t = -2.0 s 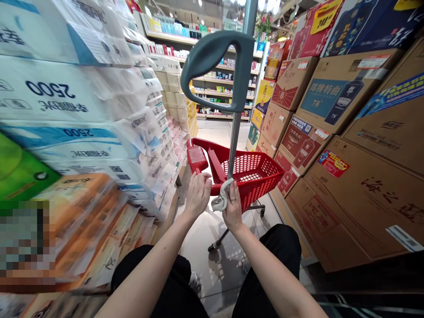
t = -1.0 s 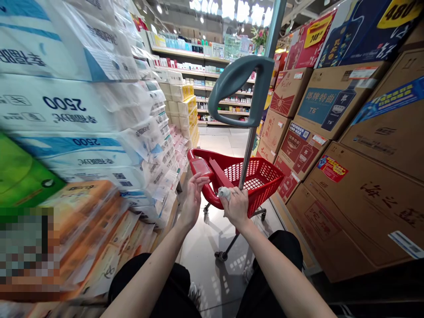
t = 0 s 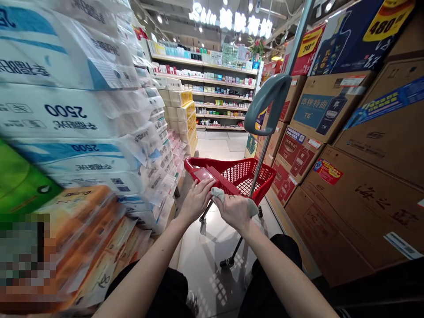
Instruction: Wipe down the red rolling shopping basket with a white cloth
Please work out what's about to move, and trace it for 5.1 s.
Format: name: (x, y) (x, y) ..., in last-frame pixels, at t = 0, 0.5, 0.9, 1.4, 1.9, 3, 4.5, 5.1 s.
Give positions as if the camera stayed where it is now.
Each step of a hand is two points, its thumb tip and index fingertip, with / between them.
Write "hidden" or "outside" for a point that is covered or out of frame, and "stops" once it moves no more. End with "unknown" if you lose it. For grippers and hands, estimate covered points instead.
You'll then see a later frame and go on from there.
red rolling shopping basket: (231, 179) (227, 179) (221, 178) (215, 180) (212, 177) (211, 175) (214, 174) (216, 176)
white cloth: (232, 200) (242, 197) (256, 202) (247, 188) (246, 188) (225, 186) (224, 193) (236, 185)
left hand: (212, 193)/(218, 181) (209, 190)/(210, 176) (211, 192)/(206, 175) (212, 197)/(202, 182) (213, 201)/(205, 185) (209, 197)/(206, 180) (208, 201)/(198, 200) (212, 203)/(200, 200)
right hand: (217, 199)/(225, 201) (241, 198)/(247, 203) (230, 192)/(236, 191) (227, 179)/(230, 183) (215, 176)/(221, 183) (232, 194)/(219, 183) (206, 182)/(211, 186) (233, 172)/(236, 180)

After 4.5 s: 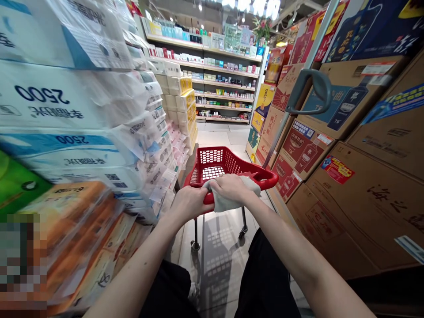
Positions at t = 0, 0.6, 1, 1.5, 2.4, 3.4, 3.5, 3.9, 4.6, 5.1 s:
red rolling shopping basket: (220, 173) (222, 174) (223, 175) (221, 177) (216, 183) (218, 179) (219, 180) (221, 181) (220, 184) (213, 184)
white cloth: (231, 194) (243, 185) (241, 186) (248, 188) (232, 208) (209, 214) (206, 215) (226, 213) (220, 226) (204, 202)
left hand: (213, 202)/(202, 201) (219, 204)/(204, 201) (222, 203)/(208, 200) (222, 208)/(211, 206) (230, 213)/(223, 188) (208, 215)/(201, 209) (208, 216)/(200, 211) (221, 222)/(219, 212) (216, 215)/(221, 213) (207, 199)/(211, 195)
right hand: (212, 182)/(216, 186) (240, 170)/(243, 179) (246, 177)/(246, 173) (246, 174)/(244, 177) unknown

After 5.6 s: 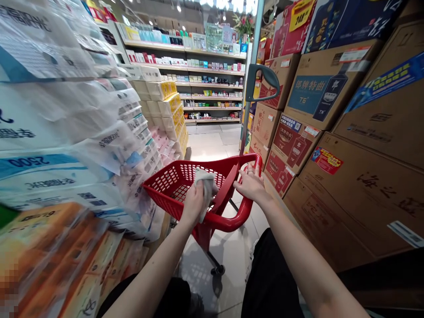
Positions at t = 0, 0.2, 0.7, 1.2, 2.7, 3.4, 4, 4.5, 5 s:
white cloth: (205, 187) (229, 190) (239, 175) (241, 168) (242, 217) (239, 216) (238, 214) (247, 209) (201, 206)
left hand: (206, 184)/(211, 183) (229, 198)/(226, 186) (242, 185)/(243, 173) (243, 176)/(247, 170) (238, 218)/(239, 210) (237, 218)/(235, 209) (238, 219)/(236, 208) (247, 218)/(249, 204) (202, 213)/(205, 200)
right hand: (235, 181)/(239, 171) (237, 179)/(241, 167) (243, 177)/(245, 166) (247, 178)/(246, 165) (250, 171)/(249, 163) (246, 171)/(246, 163) (246, 172)/(247, 165) (245, 177)/(247, 165) (244, 178)/(246, 165)

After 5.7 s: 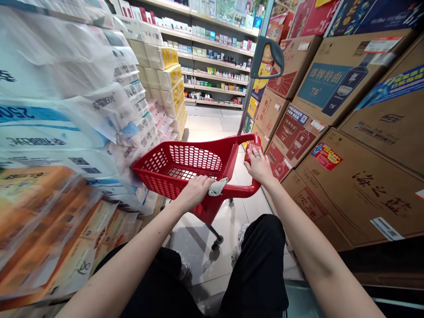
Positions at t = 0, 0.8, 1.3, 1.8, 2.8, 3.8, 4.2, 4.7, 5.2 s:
red rolling shopping basket: (191, 171) (196, 171) (198, 173) (198, 175) (196, 177) (199, 176) (202, 177) (206, 177) (206, 176)
white cloth: (216, 186) (199, 182) (227, 186) (198, 183) (201, 189) (216, 195) (185, 200) (189, 203) (181, 207)
left hand: (210, 187)/(215, 183) (196, 183)/(200, 180) (219, 187)/(223, 182) (200, 187)/(202, 181) (210, 191)/(214, 183) (224, 190)/(224, 186) (192, 196)/(194, 192) (191, 200)/(195, 194) (189, 201)/(191, 197)
right hand: (245, 162)/(247, 150) (232, 180)/(238, 187) (239, 179)/(243, 186) (239, 180)/(244, 187) (243, 178)/(249, 185) (237, 177)/(240, 180) (239, 177)/(243, 183) (228, 180)/(233, 186) (231, 177)/(235, 184)

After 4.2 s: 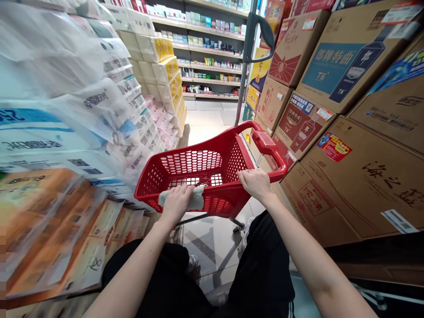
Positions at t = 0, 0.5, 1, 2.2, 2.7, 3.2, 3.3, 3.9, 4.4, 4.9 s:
red rolling shopping basket: (202, 175) (207, 174) (207, 174) (204, 178) (200, 183) (199, 183) (199, 185) (197, 183) stops
white cloth: (187, 199) (191, 202) (183, 206) (211, 201) (203, 208) (199, 197) (201, 200) (240, 183) (247, 182) (238, 193)
left hand: (193, 194)/(196, 190) (193, 198)/(197, 193) (191, 199)/(193, 195) (218, 195)/(218, 192) (211, 201)/(211, 197) (193, 187)/(197, 186) (195, 186)/(200, 185) (205, 201)/(208, 199) stops
right hand: (240, 173)/(245, 179) (229, 177)/(235, 183) (232, 174)/(237, 180) (234, 176)/(238, 182) (234, 174)/(238, 181) (229, 174)/(232, 179) (224, 179)/(222, 176) (243, 183)/(240, 172) (249, 186)/(247, 174) (246, 190)/(245, 185)

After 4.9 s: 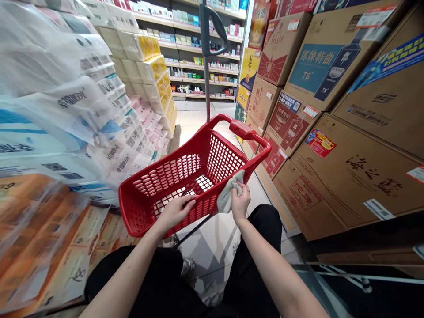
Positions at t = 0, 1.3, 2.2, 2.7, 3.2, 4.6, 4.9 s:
red rolling shopping basket: (185, 182) (186, 182) (185, 180) (186, 177) (188, 174) (193, 173) (194, 170)
white cloth: (229, 192) (222, 177) (204, 199) (197, 207) (200, 207) (190, 213) (195, 210)
left hand: (195, 202)/(198, 197) (197, 203)/(203, 192) (183, 217)/(182, 204) (201, 214)/(192, 192) (192, 204)/(192, 198) (187, 221)/(185, 220) (191, 218)/(191, 215)
right hand: (237, 188)/(236, 183) (224, 176)/(224, 170) (204, 183)/(206, 180) (194, 193)/(196, 197) (202, 181)/(204, 182) (204, 182)/(207, 185) (204, 186)/(205, 190)

